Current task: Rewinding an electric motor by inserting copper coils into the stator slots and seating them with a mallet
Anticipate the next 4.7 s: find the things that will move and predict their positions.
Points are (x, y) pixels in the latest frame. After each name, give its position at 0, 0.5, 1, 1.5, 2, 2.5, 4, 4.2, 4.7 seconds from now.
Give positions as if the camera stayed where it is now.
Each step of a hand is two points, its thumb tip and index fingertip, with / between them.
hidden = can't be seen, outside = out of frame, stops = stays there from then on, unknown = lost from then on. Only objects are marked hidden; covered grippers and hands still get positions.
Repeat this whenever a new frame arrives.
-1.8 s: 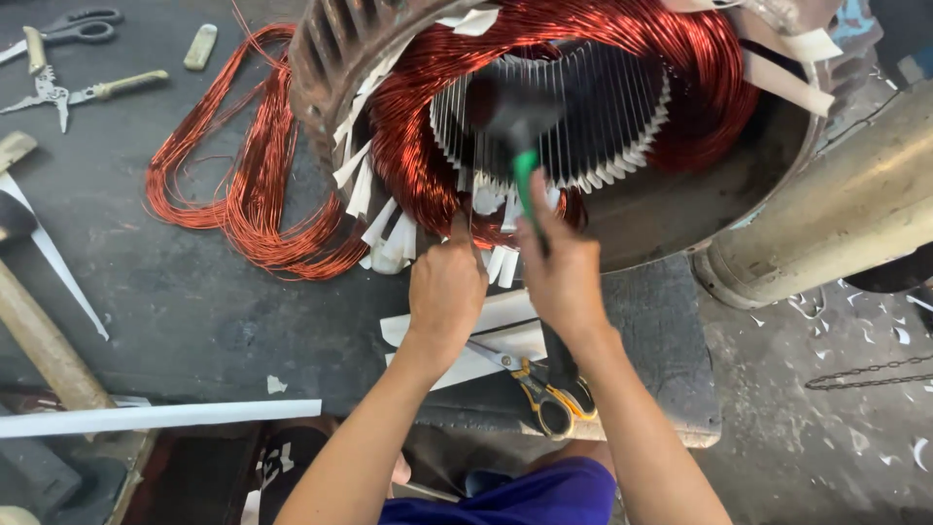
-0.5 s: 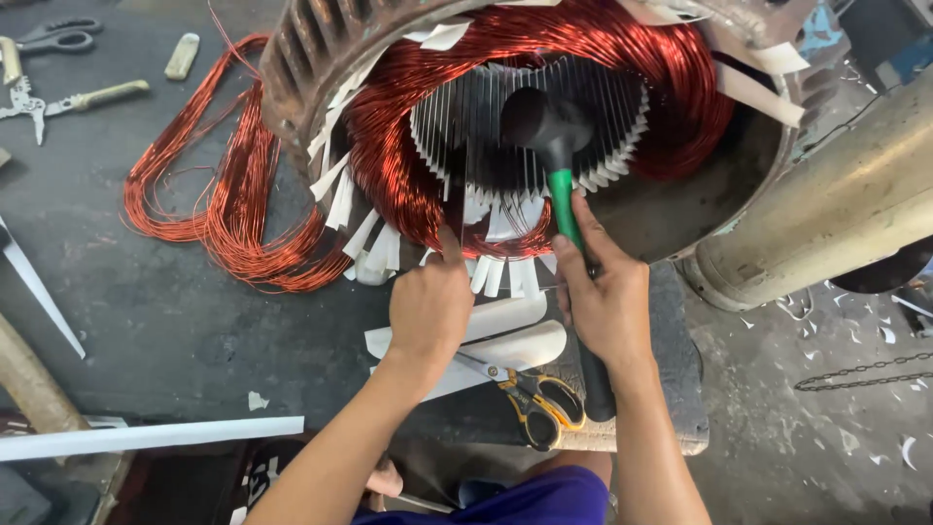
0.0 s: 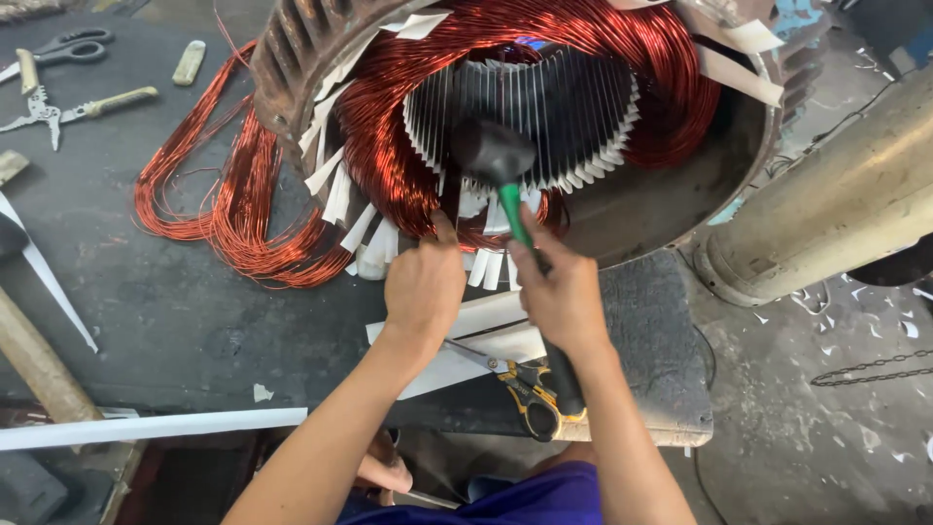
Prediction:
rubber mallet with green grip: (519, 230) (553, 209) (504, 233) (559, 217) (526, 219) (543, 220) (576, 295) (662, 423) (656, 406)
dark flat tamping blade with blue spots: (452, 198) (457, 191) (460, 206) (460, 201) (446, 202) (457, 206) (413, 277) (325, 376) (361, 355)
left hand: (439, 255)/(434, 219) (447, 255)/(445, 230) (446, 252)/(444, 226) (447, 270)/(445, 247) (446, 261)/(442, 237) (443, 265)/(436, 227) (421, 288)/(414, 294) (301, 386)/(258, 419) (343, 313)/(346, 302)
right hand: (519, 251)/(517, 215) (547, 228)/(556, 186) (489, 241)/(496, 202) (551, 230)/(557, 183) (521, 228)/(518, 193) (541, 234)/(545, 190) (568, 311)/(575, 257) (650, 433)/(668, 378) (579, 294)/(578, 280)

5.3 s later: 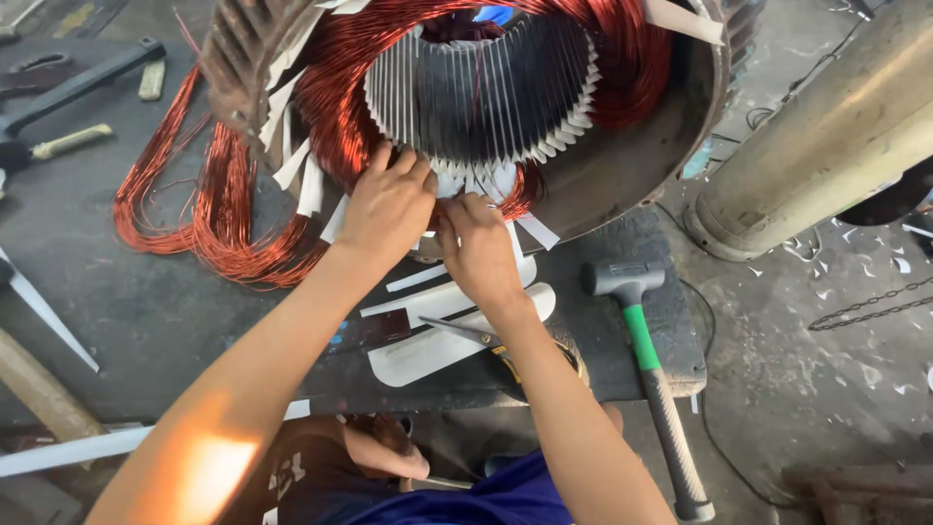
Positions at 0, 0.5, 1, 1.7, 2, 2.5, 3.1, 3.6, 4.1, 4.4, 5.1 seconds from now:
left hand: (424, 190)/(427, 176) (423, 204)/(423, 191) (429, 155)/(423, 160) (355, 300)/(317, 293) (414, 251)/(427, 194) (420, 212)/(424, 204) (420, 216)/(425, 194) (428, 225)/(421, 204) (431, 226)/(426, 198) (422, 216)/(424, 202) (422, 217)/(423, 202)
right hand: (442, 219)/(438, 208) (441, 218)/(439, 209) (447, 224)/(444, 213) (455, 236)/(442, 204) (459, 241)/(440, 209) (499, 188)/(483, 164) (437, 187)/(431, 178) (438, 188)/(426, 177) (441, 172)/(436, 159) (429, 186)/(426, 169) (431, 190)/(424, 181)

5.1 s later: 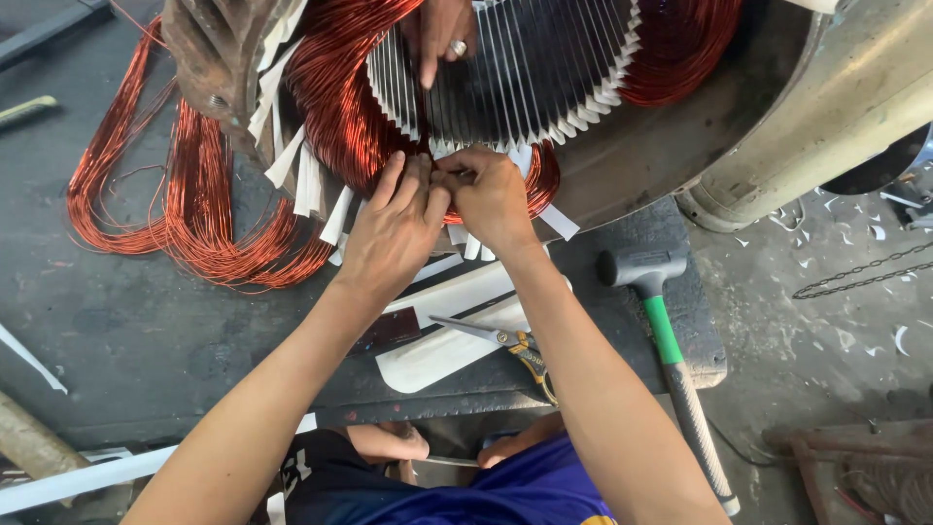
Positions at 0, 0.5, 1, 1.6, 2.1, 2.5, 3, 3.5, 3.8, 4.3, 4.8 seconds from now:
narrow folded white insulation strip: (436, 267) (436, 267) (436, 267) (436, 267) (436, 267) (436, 267) (419, 273) (423, 264) (448, 235) (446, 162) (442, 160)
left hand: (432, 209)/(434, 192) (434, 209)/(434, 196) (430, 210)/(436, 193) (442, 225)/(437, 177) (439, 214)/(441, 168) (435, 195)/(440, 166) (443, 188)/(440, 176) (440, 187)/(438, 185) (445, 198)/(438, 182) (436, 201)/(437, 184) (431, 202)/(441, 182)
right hand: (440, 178)/(432, 168) (447, 178)/(429, 158) (450, 190)/(426, 170) (446, 206)/(434, 196) (449, 213)/(448, 204) (455, 213)/(452, 210) (434, 278)/(407, 277) (429, 271)/(419, 264) (456, 243)/(452, 221) (454, 160)/(450, 148) (443, 144)/(435, 138)

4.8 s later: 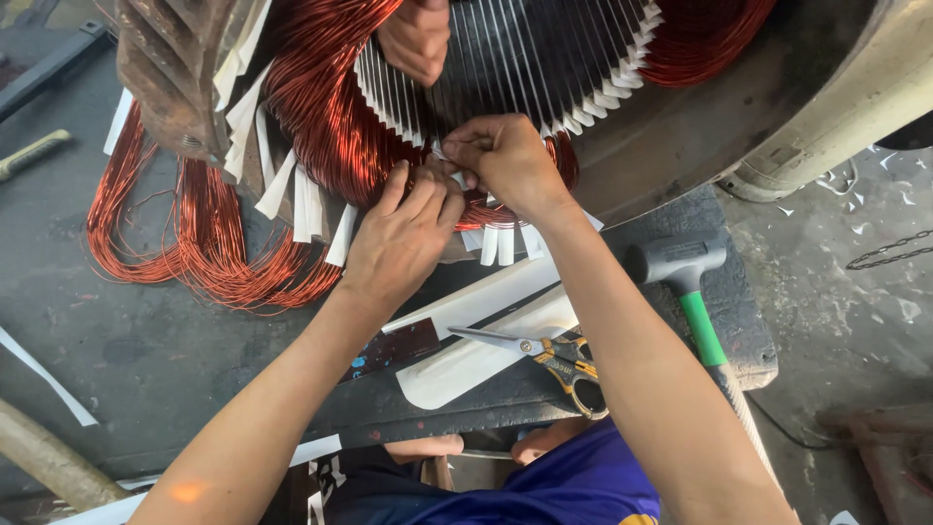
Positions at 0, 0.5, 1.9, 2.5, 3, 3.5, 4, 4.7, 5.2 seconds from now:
narrow folded white insulation strip: (449, 165) hidden (450, 188) hidden hidden (442, 175) stops
left hand: (440, 212)/(448, 190) (445, 216)/(450, 191) (437, 218)/(439, 192) (439, 225)/(444, 205) (448, 219)/(438, 215) (528, 304)/(527, 284) (555, 230)/(535, 162) (552, 216)/(529, 160) (552, 215)/(528, 161)
right hand: (448, 148)/(440, 143) (437, 148)/(434, 139) (438, 147)/(440, 141) (441, 148)/(441, 152) (432, 131)/(436, 142) (476, 218)/(505, 212) (510, 208)/(507, 210) (508, 211)/(513, 218) (504, 209)/(517, 218)

